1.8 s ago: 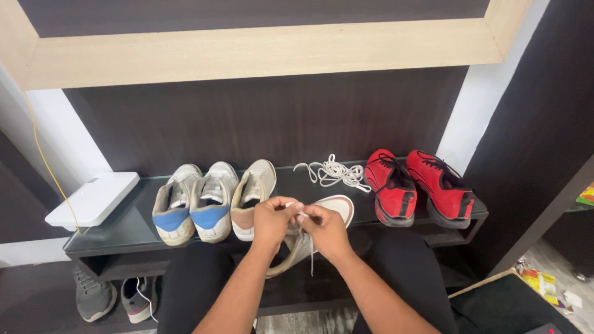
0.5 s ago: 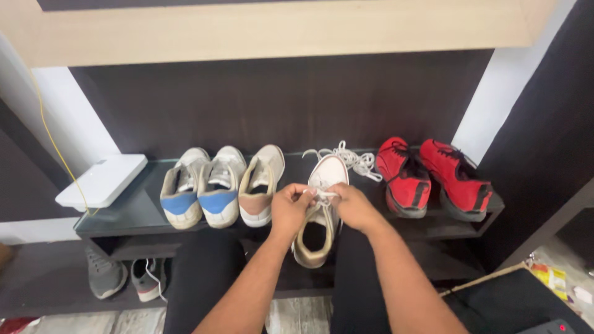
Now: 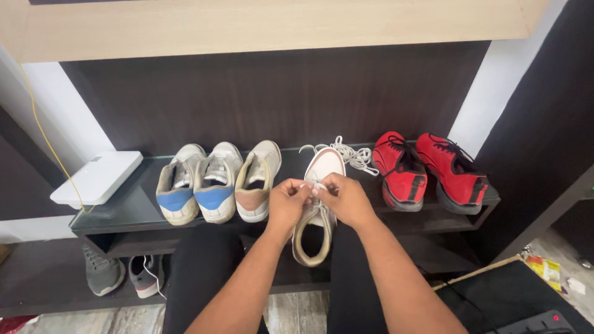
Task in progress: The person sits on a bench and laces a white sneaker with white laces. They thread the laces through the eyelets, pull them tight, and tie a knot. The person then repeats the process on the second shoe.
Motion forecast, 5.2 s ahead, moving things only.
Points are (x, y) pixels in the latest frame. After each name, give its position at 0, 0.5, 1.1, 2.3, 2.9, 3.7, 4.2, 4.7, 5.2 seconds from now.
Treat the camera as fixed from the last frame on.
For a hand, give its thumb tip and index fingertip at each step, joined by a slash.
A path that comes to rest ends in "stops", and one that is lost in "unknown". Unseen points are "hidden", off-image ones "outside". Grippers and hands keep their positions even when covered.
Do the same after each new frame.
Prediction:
left hand: (309, 187)/(311, 187) (311, 185)/(312, 187) (308, 180)/(310, 182) (291, 183)/(298, 186) (283, 183)/(293, 186) (281, 178)/(284, 181) (277, 177)/(279, 179) (282, 174)/(283, 176) (303, 193)/(288, 187)
right hand: (315, 191)/(321, 189) (320, 184)/(323, 179) (319, 183)/(325, 180) (368, 173)/(361, 179) (358, 178)/(354, 179) (355, 185)/(352, 189) (329, 222)/(343, 216) (316, 238)/(331, 191) (313, 226)/(329, 187)

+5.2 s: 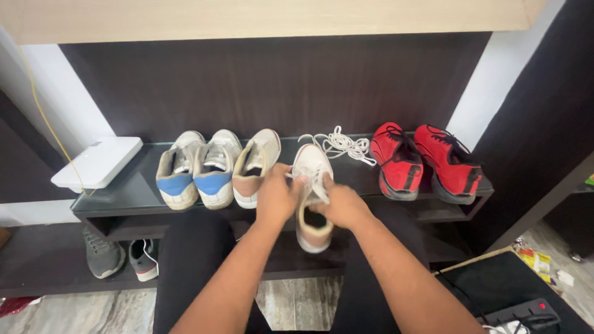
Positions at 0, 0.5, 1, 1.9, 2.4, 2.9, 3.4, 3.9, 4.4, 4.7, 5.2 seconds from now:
white sneaker with tan heel: (314, 195) (301, 174) (299, 176) (297, 178) (302, 172) (313, 159) (313, 159) (313, 159) (313, 159) (313, 159) (347, 150)
white shoelace: (341, 145) (341, 145) (341, 145) (339, 141) (342, 138) (352, 141) (326, 182) (271, 201) (262, 253) (282, 260) (288, 237)
left hand: (303, 179)/(289, 172) (310, 216)/(299, 193) (305, 214)/(296, 189) (306, 217)/(296, 192) (311, 209)/(302, 190) (345, 189)/(333, 171) (263, 171)/(268, 171) (72, 216)/(73, 211) (88, 189)/(76, 178) (238, 187)/(228, 169) (262, 196)/(264, 172)
right hand: (313, 211)/(330, 173) (337, 158)/(326, 159) (336, 170)/(334, 155) (338, 172)/(334, 165) (355, 174)/(355, 175) (354, 199)/(355, 194) (348, 196)/(347, 192) (368, 199)/(372, 198) (348, 194)/(353, 193) (320, 189)/(327, 165) (335, 169)/(352, 169)

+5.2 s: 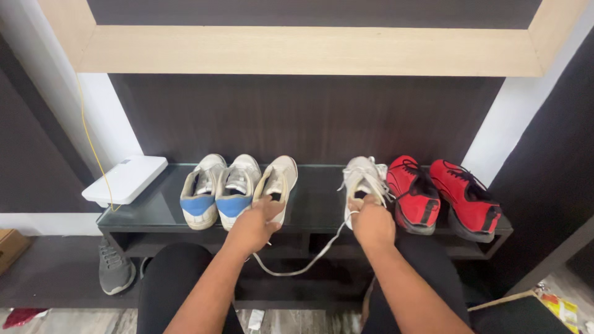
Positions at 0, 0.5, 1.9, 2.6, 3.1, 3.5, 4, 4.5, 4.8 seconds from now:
white sneaker with tan heel: (275, 190) (270, 196) (270, 196) (270, 196) (273, 192) (295, 207) (312, 226) (310, 230) (308, 231)
white shoelace: (302, 271) (307, 253) (235, 217) (316, 274) (328, 279) (334, 280) (334, 292) (327, 298) (331, 300)
left hand: (277, 226)/(281, 202) (319, 225)/(310, 232) (58, 227)/(79, 226) (291, 232)/(277, 240) (280, 213)/(280, 211) (303, 233)/(306, 233) (309, 267)/(305, 263) (302, 228)/(294, 215) (291, 215)/(291, 208)
right hand: (350, 205)/(366, 205) (310, 207)/(317, 201) (371, 209)/(370, 207) (360, 196)/(360, 201) (323, 213)/(328, 223) (321, 209)/(328, 230) (315, 220)/(331, 236) (316, 236)/(331, 240) (317, 231)/(332, 242)

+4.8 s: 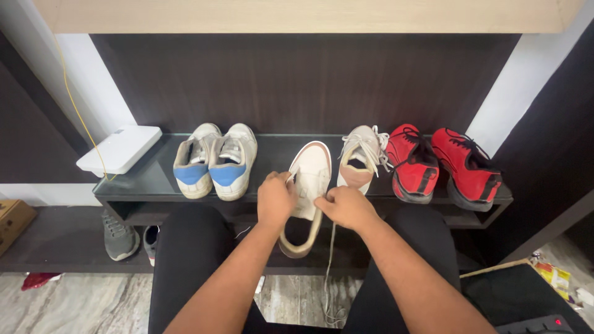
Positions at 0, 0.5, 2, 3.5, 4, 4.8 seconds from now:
white sneaker with tan heel: (305, 198) (306, 207) (317, 206) stops
white shoelace: (329, 264) (329, 240) (318, 281) (292, 177) (284, 209) (263, 178)
left hand: (289, 182)/(289, 175) (296, 194)/(296, 180) (306, 196)/(300, 190) (260, 161)/(263, 162) (288, 179)/(282, 179) (208, 156)/(203, 152)
right hand: (316, 197)/(331, 209) (322, 169)/(326, 152) (308, 189)/(310, 187) (311, 191)/(311, 174) (313, 185)/(312, 175) (313, 186)/(312, 177)

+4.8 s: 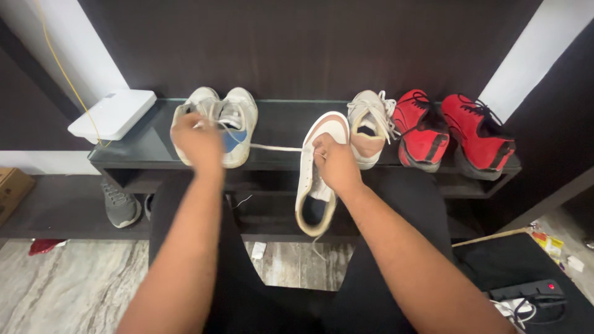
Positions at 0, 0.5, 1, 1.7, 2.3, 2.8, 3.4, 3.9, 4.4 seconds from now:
white shoelace: (265, 147) (308, 155) (285, 161) (308, 160) (280, 195) (306, 163) (289, 164) (297, 204) (318, 155)
left hand: (206, 123)/(200, 119) (306, 156)/(303, 157) (255, 163)/(253, 160) (298, 163)/(297, 162) (296, 170)/(292, 167) (305, 165)/(301, 160) (275, 167)/(273, 164) (310, 162)/(304, 145) (315, 160)/(303, 147)

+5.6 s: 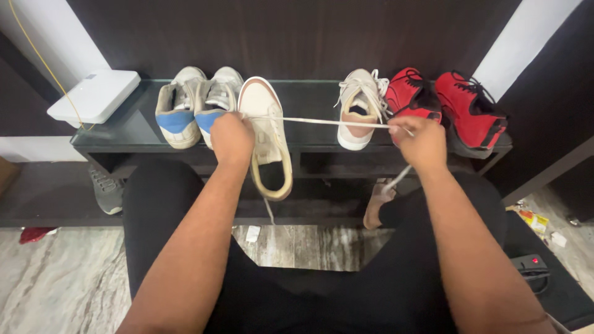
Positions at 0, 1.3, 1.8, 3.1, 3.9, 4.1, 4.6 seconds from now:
white sneaker with tan heel: (265, 137) (288, 150) (291, 150) (298, 151) (300, 153) (296, 153) (295, 153)
white shoelace: (329, 122) (305, 144) (275, 149) (292, 176) (300, 159) (298, 165) (296, 168)
left hand: (245, 119)/(242, 122) (274, 127)/(266, 126) (279, 133)/(273, 130) (298, 118)/(296, 118) (299, 122)/(302, 117) (300, 123)/(303, 117) (302, 125)/(304, 124)
right hand: (393, 129)/(391, 121) (316, 147)/(298, 130) (297, 123)/(294, 115) (300, 148)/(292, 140) (312, 128)/(314, 127) stops

